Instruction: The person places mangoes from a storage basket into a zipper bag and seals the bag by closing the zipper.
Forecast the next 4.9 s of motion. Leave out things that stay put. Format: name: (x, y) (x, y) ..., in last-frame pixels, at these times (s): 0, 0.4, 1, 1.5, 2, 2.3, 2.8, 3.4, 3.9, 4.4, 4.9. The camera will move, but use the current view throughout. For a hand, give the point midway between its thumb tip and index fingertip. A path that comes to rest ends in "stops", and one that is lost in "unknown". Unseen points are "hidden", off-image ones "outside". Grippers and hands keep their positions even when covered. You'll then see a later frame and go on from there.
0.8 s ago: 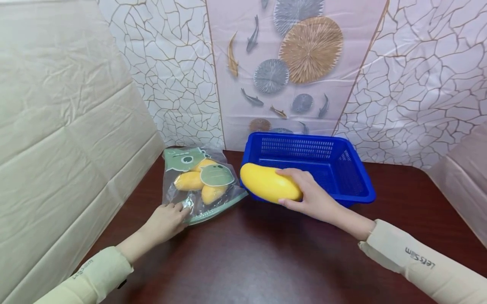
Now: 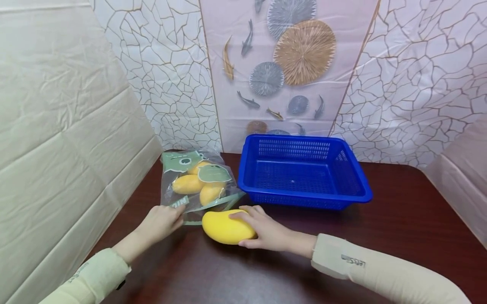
large yellow mango: (229, 227) (221, 223) (216, 225) (209, 224) (204, 215) (201, 210) (192, 198) stops
left hand: (185, 214) (185, 215) (187, 217) (188, 217) (187, 218) (187, 217) (188, 214) (189, 214) (186, 222) (182, 229) (177, 231)
right hand: (239, 228) (229, 225) (226, 229) (221, 231) (214, 225) (214, 220) (208, 215) (213, 225) (222, 235) (222, 237) (208, 228)

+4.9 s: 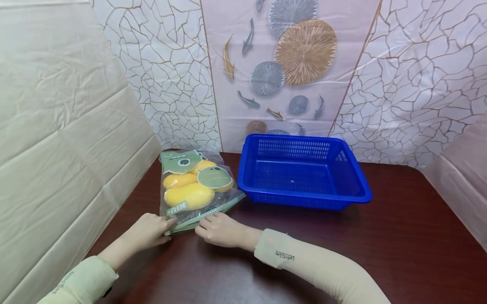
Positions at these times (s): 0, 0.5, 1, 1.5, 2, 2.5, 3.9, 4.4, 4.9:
large yellow mango: (189, 197) (189, 197) (190, 195) (191, 193) (188, 188) (179, 185) (169, 192) stops
clear zipper bag with green print: (198, 187) (199, 184) (198, 182) (198, 181) (195, 178) (188, 176) (186, 178) (178, 180) (176, 182)
left hand: (176, 231) (173, 222) (175, 215) (173, 215) (163, 206) (151, 186) (156, 183) (133, 174) (123, 177)
right hand: (208, 228) (198, 222) (208, 207) (214, 202) (209, 194) (194, 194) (172, 186) (192, 188) (211, 178)

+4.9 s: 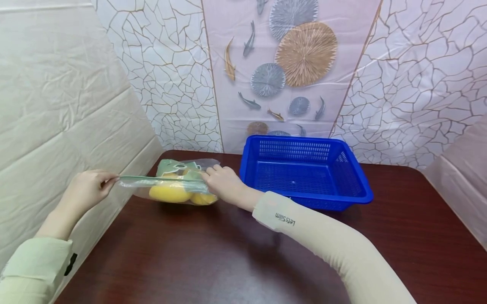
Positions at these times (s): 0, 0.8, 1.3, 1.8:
large yellow mango: (170, 192) (178, 191) (181, 202) (180, 209)
clear zipper bag with green print: (178, 182) (183, 180) (187, 188) (188, 195)
left hand: (125, 178) (134, 183) (142, 212) (144, 233)
right hand: (212, 178) (232, 176) (235, 201) (236, 216)

